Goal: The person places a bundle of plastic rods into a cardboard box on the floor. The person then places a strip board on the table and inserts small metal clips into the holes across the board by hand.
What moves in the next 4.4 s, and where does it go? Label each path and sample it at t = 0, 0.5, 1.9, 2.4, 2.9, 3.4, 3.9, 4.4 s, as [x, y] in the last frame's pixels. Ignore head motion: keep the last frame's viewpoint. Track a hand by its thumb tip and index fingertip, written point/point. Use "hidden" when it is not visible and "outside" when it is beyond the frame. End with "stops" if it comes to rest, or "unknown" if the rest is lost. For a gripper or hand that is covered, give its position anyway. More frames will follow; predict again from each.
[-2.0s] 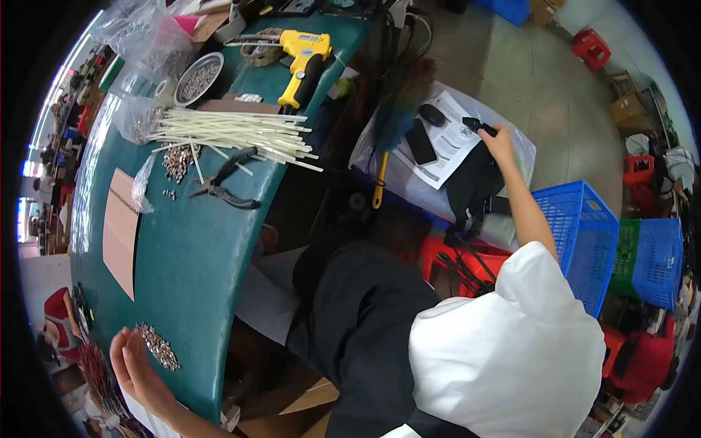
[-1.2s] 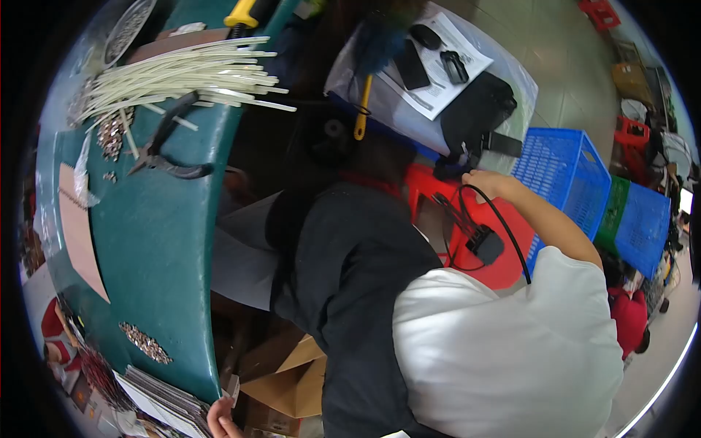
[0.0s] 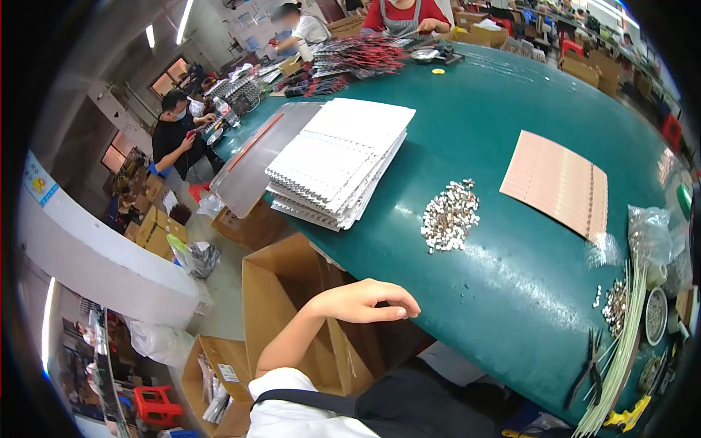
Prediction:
small clear plastic bag: [603, 251] [603, 251] [603, 251] [603, 251] [603, 251] [603, 251] [634, 237] [448, 341]
left hand: [404, 313]/[416, 312] [401, 327]/[416, 324] [376, 319]/[389, 316] unknown
right hand: [502, 322]/[507, 297] [526, 336]/[533, 312] [503, 387]/[502, 371] unknown

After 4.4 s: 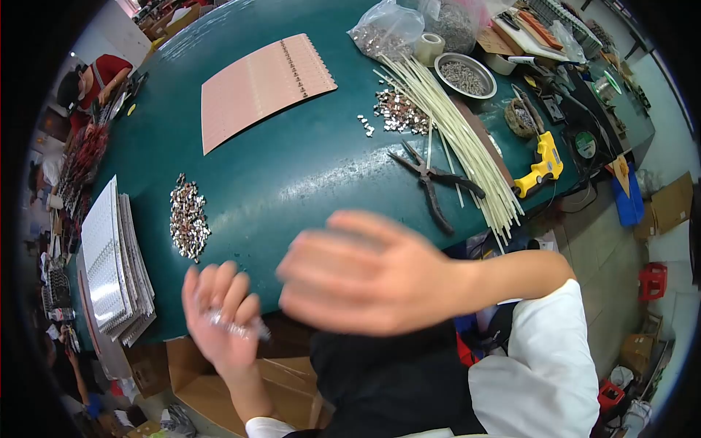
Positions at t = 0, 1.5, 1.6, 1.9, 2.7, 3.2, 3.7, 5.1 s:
bundle of pale plastic rods: [460, 137] [462, 123] [461, 122] [448, 119] [461, 127] [467, 129] [473, 118] [331, 102]
large open cardboard box: [246, 385] [246, 385] [246, 385] [242, 385] [249, 374] [251, 375] [251, 376] [219, 384]
left hand: [186, 270]/[202, 305] [247, 269]/[252, 263] [250, 294]/[252, 288] [263, 361]/[245, 365] [283, 399]/[272, 394] [268, 383]/[259, 381] [283, 396]/[273, 391] [317, 56]/[315, 58]
right hand: [338, 304]/[305, 298] [454, 127]/[470, 116] [456, 126]/[471, 115] [445, 134]/[459, 123] [462, 132]/[467, 123] [465, 132]/[472, 117] [468, 129]/[478, 115] [317, 98]/[313, 99]

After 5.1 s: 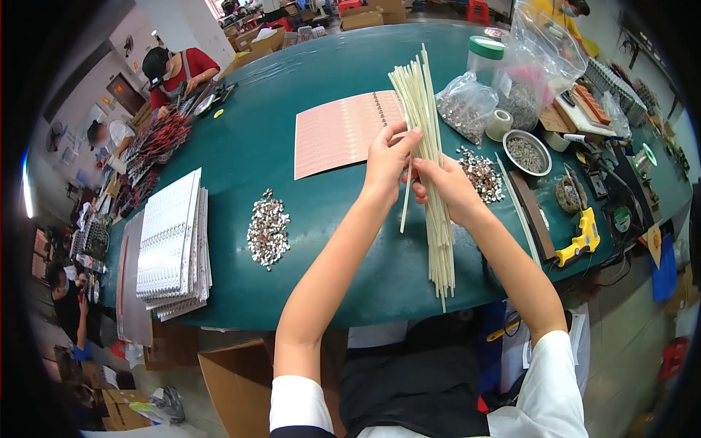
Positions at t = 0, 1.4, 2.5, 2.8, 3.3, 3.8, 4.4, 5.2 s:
bundle of pale plastic rods: [430, 170] [469, 165] [458, 119] [388, 155] [355, 167] [340, 168] stops
single pale plastic rod: [519, 210] [519, 210] [519, 210] [519, 210] [519, 210] [523, 218] [527, 226] [529, 227]
left hand: [420, 126]/[414, 124] [457, 131]/[450, 114] [371, 162]/[383, 145] [410, 197]/[389, 169] [395, 187]/[386, 178] [385, 188]/[378, 185] [387, 190]/[381, 190] [389, 192]/[383, 191]
right hand: [415, 161]/[411, 160] [456, 158]/[461, 155] [414, 148]/[418, 140] [372, 212]/[381, 186] [519, 185]/[522, 177] [527, 231]/[528, 228] [536, 220]/[543, 211] [524, 215]/[536, 214]

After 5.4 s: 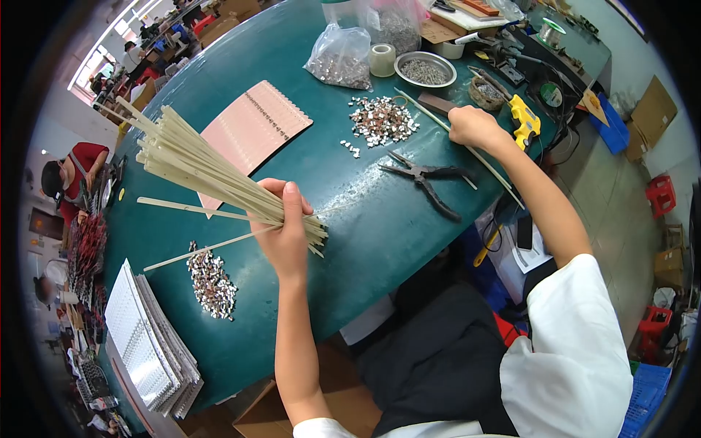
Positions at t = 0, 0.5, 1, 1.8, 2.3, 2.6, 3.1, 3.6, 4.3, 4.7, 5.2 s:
bundle of pale plastic rods: [228, 182] [214, 196] [217, 198] [219, 211] [235, 158] [224, 164] [229, 157] [213, 196] [216, 215] [213, 218] [190, 221]
single pale plastic rod: [464, 142] [404, 97] [254, 230] hidden hidden hidden hidden hidden hidden hidden hidden
black-handled pliers: [427, 181] [427, 181] [427, 181] [427, 181] [427, 181] [419, 175] [404, 166] [535, 40] [530, 11] [518, 22] hidden
left hand: [291, 184]/[284, 185] [269, 189]/[268, 186] [264, 191]/[269, 197] [265, 191]/[269, 196] [279, 190]/[271, 193] [254, 198]/[263, 179] [262, 191]/[257, 176] [257, 193]/[268, 206] [257, 196]/[260, 206] [250, 195]/[254, 206] [224, 205]/[241, 217]
right hand: [454, 133]/[457, 123] [393, 100]/[402, 98] [277, 218]/[258, 207] [471, 177]/[480, 171] [352, 160]/[352, 154] [286, 194]/[281, 197] [403, 184]/[390, 153] [510, 35]/[518, 21] outside [519, 10]/[522, 15] outside

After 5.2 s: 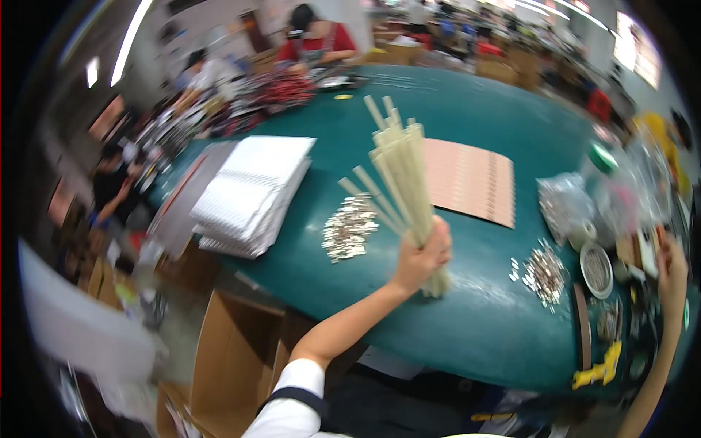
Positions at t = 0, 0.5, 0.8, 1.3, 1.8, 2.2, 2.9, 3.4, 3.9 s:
bundle of pale plastic rods: [414, 203] [190, 324] [235, 350] [256, 290] hidden hidden hidden hidden hidden
left hand: [443, 224]/[441, 240] [189, 311]/[197, 322] [233, 331]/[235, 339] [263, 273]/[258, 279] unknown
right hand: [662, 255]/[664, 237] [405, 318]/[400, 313] [368, 319]/[369, 317] [380, 317]/[385, 314] unknown

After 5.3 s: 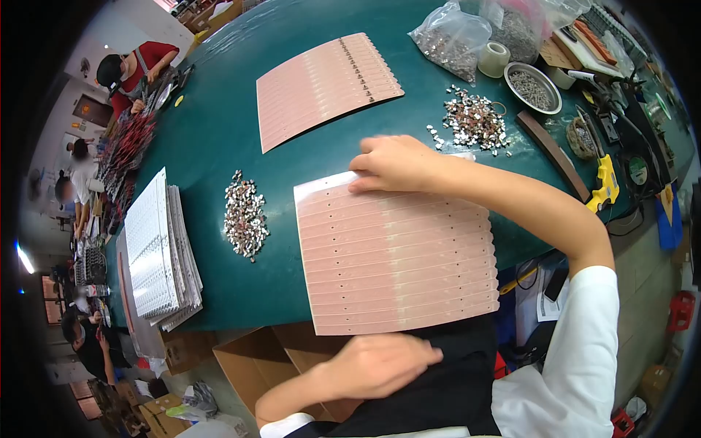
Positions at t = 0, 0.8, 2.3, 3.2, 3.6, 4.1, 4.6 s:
pink strip board with holes: [396, 250] [388, 235] stops
small metal clip: hidden hidden hidden [268, 167] [271, 172] [301, 165] [420, 159]
left hand: [419, 367]/[436, 352] [283, 225]/[284, 200] [247, 171]/[244, 169] [263, 170]/[264, 165] [266, 173]/[264, 167] [296, 169]/[296, 158] [415, 164]/[418, 157]
right hand: [358, 184]/[359, 169] [433, 106]/[424, 117] [415, 143]/[415, 140] [424, 148]/[425, 145] [422, 152]/[423, 145] [438, 118]/[434, 111] [445, 114]/[447, 108]

